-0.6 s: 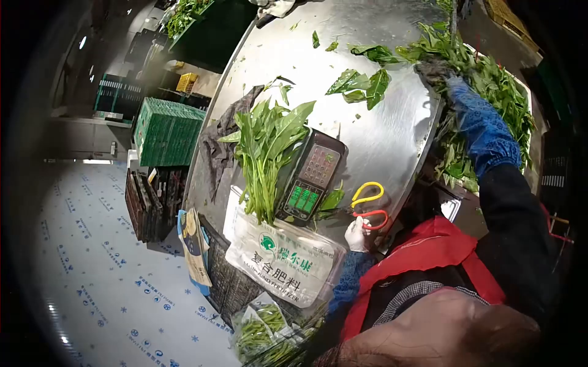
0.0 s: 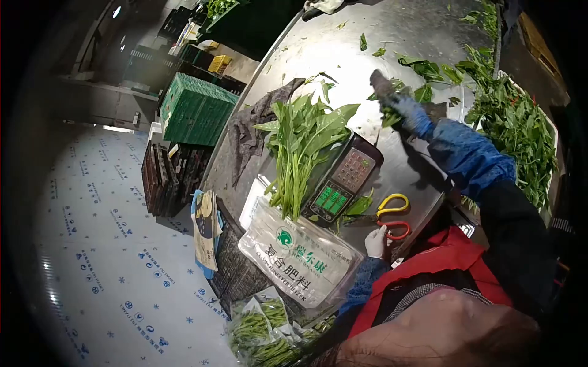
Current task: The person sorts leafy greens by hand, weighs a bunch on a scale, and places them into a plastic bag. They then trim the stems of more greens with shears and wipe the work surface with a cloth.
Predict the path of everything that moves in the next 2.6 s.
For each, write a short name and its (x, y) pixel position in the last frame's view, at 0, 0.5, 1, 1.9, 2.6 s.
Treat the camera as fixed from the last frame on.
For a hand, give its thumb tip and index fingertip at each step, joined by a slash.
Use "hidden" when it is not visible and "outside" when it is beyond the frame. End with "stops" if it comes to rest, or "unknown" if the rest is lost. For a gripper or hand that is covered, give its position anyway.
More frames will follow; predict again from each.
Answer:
dark wiping cloth: (382, 86) (417, 61) (332, 61) (461, 53) (478, 50)
loose green leaf scraps: (401, 99) (447, 64) hidden hidden hidden
left hand: (384, 226)/(387, 231) (383, 225)/(377, 237) (416, 191)/(387, 169) (418, 190)/(392, 168) (460, 145)/(433, 126)
right hand: (398, 117)/(384, 100) (428, 70)/(426, 66) (333, 76)/(322, 69) (466, 74)/(470, 66) (479, 61)/(479, 50)

